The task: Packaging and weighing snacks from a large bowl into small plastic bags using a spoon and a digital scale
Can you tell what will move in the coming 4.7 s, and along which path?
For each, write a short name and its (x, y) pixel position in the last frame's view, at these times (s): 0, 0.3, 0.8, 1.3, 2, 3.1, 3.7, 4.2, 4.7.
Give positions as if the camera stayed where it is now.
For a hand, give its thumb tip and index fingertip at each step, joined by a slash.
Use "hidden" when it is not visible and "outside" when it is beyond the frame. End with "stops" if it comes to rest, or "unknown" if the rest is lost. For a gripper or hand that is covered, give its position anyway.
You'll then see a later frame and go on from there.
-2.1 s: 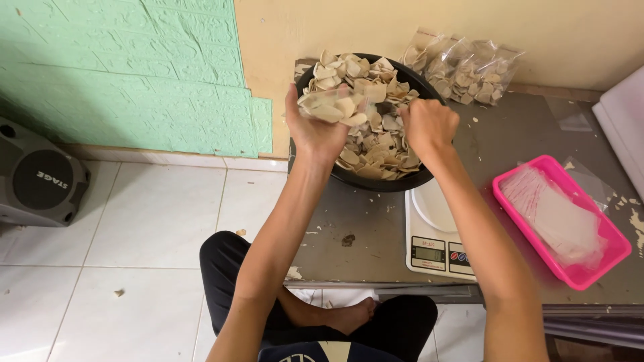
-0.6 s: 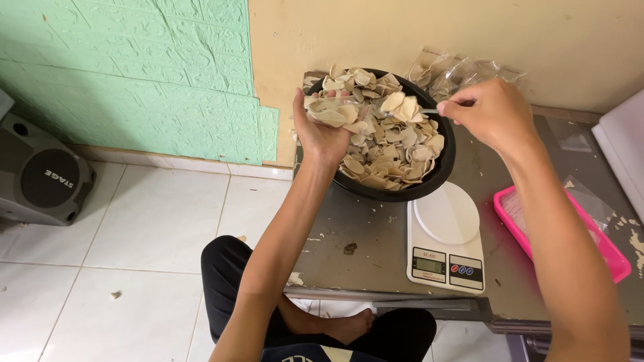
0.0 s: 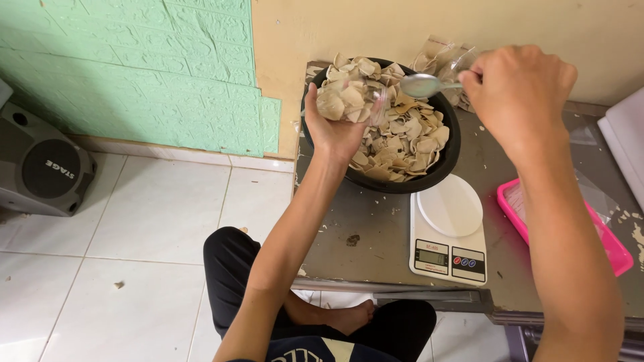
metal spoon: (445, 85) (420, 114) (420, 106) (427, 112) (415, 75) (387, 128) (420, 110) (410, 83) (421, 149)
small clear plastic bag: (347, 102) (336, 105) (337, 107) (330, 104) (345, 101) (324, 112) (324, 108) (344, 110) (369, 110)
left hand: (313, 85)/(343, 75) (298, 87)/(333, 84) (304, 89)/(333, 87) (295, 83)/(324, 83) (309, 86)/(340, 83) (282, 96)/(315, 93) (284, 93)/(315, 91) (301, 97)/(341, 82) (323, 100)/(363, 99)
right hand: (469, 71)/(475, 89) (436, 117)/(440, 123) (425, 113)/(425, 114) (431, 115)/(432, 114) (437, 82)/(440, 89) (389, 126)/(388, 128) (432, 113)/(430, 112) (427, 82)/(429, 88) (427, 150)/(428, 146)

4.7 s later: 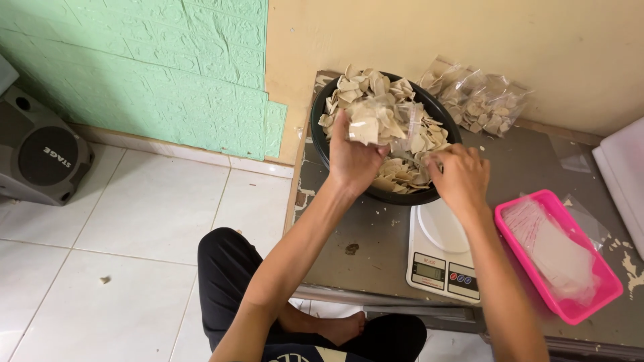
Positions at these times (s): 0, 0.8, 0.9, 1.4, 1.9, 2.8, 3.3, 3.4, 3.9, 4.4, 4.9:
small clear plastic bag: (378, 122) (394, 136) (398, 138) (419, 148) (480, 187) (455, 214) (455, 214) (455, 214) (455, 214) (478, 211) (475, 253)
left hand: (335, 108)/(374, 110) (378, 138)/(381, 125) (366, 136)/(374, 127) (375, 142)/(385, 126) (265, 157)/(278, 145) (300, 142)/(297, 135) (322, 144)/(318, 141) (326, 144)/(321, 141) (314, 143)/(313, 145) (303, 139)/(296, 134) (478, 290)/(471, 210)
right hand: (431, 164)/(432, 161) (416, 133)/(427, 114) (433, 128)/(425, 124) (465, 140)/(449, 138) (515, 186)/(503, 188) (508, 228)/(503, 224) (522, 262)/(513, 253) (521, 260)/(511, 253) (511, 228)/(504, 225) (515, 207)/(512, 204) (517, 247)/(511, 243)

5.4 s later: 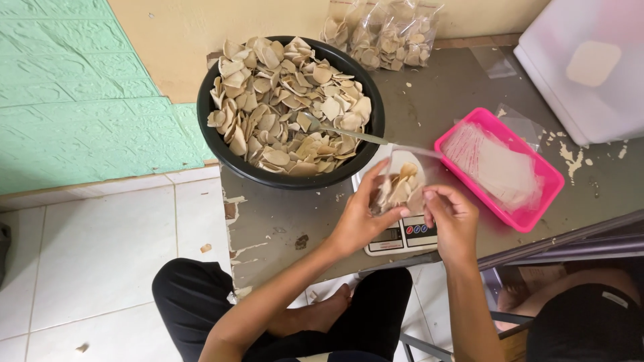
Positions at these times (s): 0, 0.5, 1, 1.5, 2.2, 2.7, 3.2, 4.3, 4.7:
small clear plastic bag: (399, 187) (419, 60) (359, 33) (356, 33) (362, 42) stops
small clear plastic bag: hidden hidden hidden hidden hidden hidden (415, 158) (291, 184) (305, 194)
left hand: (408, 213)/(388, 157) (369, 193)/(376, 177) (365, 182)/(372, 167) (365, 184)/(372, 169) (367, 184)/(374, 170) (368, 187)/(376, 176) (411, 190)/(404, 163) (323, 204)/(314, 194) (311, 203)/(305, 203)
right hand: (428, 193)/(426, 188) (432, 67)/(433, 66) (355, 43)/(352, 46) (350, 51)/(348, 51) (395, 59)/(391, 55) (499, 158)/(508, 161) (417, 155)/(418, 144) (322, 197)/(316, 183) (341, 196)/(324, 180)

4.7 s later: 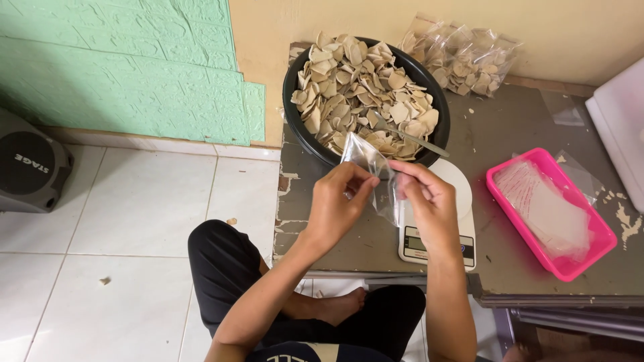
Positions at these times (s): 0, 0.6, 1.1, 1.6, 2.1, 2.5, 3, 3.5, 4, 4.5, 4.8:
metal spoon: (411, 138) (411, 138) (411, 138) (411, 138) (411, 138) (411, 138) (406, 132) (400, 128) (392, 123) (402, 115) (373, 83)
small clear plastic bag: (372, 171) (384, 169) (371, 167) (370, 177) (353, 190) (336, 190) (298, 156) (298, 143) (300, 120) (323, 93) (329, 102)
left hand: (376, 180)/(370, 180) (396, 184)/(399, 187) (391, 191)/(393, 189) (374, 190)/(327, 134) (357, 207)/(354, 147) (321, 182)/(336, 140) (261, 126)/(279, 97) (259, 111)/(279, 87) (252, 89)/(276, 72) (285, 70)/(300, 58) (298, 79)/(315, 79)
right hand: (405, 180)/(393, 162) (409, 202)/(399, 183) (403, 196)/(389, 176) (396, 206)/(393, 165) (385, 203)/(370, 180) (354, 204)/(334, 177) (409, 136)/(412, 136) (398, 116)/(400, 122) (396, 119)/(394, 119) (415, 112)/(412, 113) (402, 86)/(401, 90)

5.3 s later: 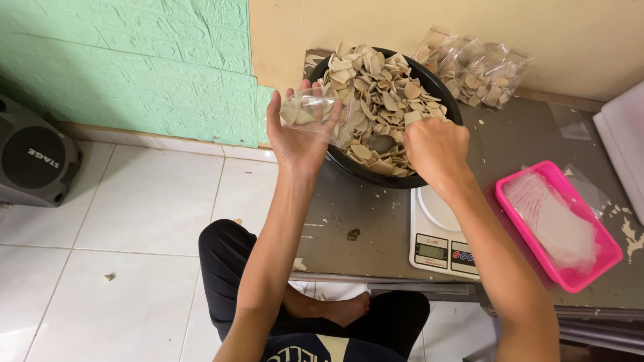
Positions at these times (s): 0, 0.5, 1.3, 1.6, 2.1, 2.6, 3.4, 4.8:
metal spoon: (394, 143) (378, 136) (410, 129) (424, 114) (429, 147) (372, 164) hidden (357, 131)
small clear plastic bag: (315, 115) (296, 118) (314, 107) (333, 102) (312, 103) (300, 110) (309, 116) (295, 113)
left hand: (278, 93)/(291, 93) (257, 99)/(273, 97) (280, 85)/(292, 86) (305, 80)/(330, 72) (275, 81)/(293, 75) (265, 92)/(278, 93) (272, 95)/(284, 97) (260, 94)/(272, 98)
right hand: (411, 141)/(415, 154) (378, 136)/(380, 139) (418, 132)/(417, 129) (433, 119)/(432, 120) (434, 147)/(434, 153) (374, 169)/(384, 182) (386, 139)/(395, 145) (349, 125)/(382, 143)

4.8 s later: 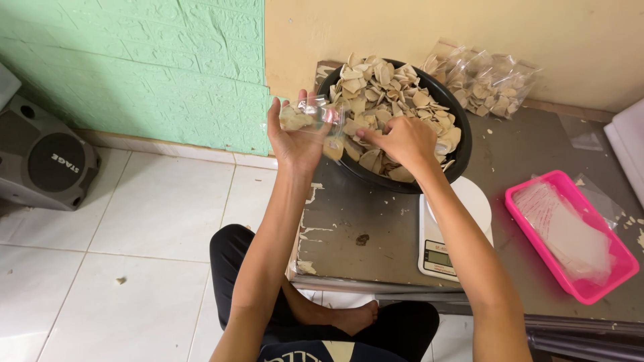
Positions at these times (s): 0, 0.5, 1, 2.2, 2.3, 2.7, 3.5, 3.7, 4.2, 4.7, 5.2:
metal spoon: (368, 137) (451, 123) (436, 126) (398, 148) (401, 149) (398, 156) (415, 137) (432, 118) (425, 96) (422, 148) hidden
small clear plastic bag: (310, 119) (357, 113) (375, 116) (363, 111) (357, 110) (343, 112) (334, 108) (347, 107) (371, 110) (375, 109) (408, 105)
left hand: (278, 100)/(288, 105) (328, 90)/(336, 89) (349, 93)/(358, 96) (326, 85)/(354, 81) (317, 85)/(346, 82) (305, 91)/(331, 84) (293, 88)/(317, 80) (309, 87)/(324, 74) (340, 89)/(355, 93) (333, 104)/(365, 86) (364, 111)/(376, 94)
right hand: (360, 132)/(393, 150) (417, 116)/(452, 135) (397, 121)/(441, 142) (407, 153)/(405, 157) (414, 154)/(414, 157) (410, 156)/(407, 161) (422, 144)/(415, 139) (447, 118)/(438, 121) (448, 89)/(435, 101) (431, 148)/(436, 142) (439, 112)/(420, 122)

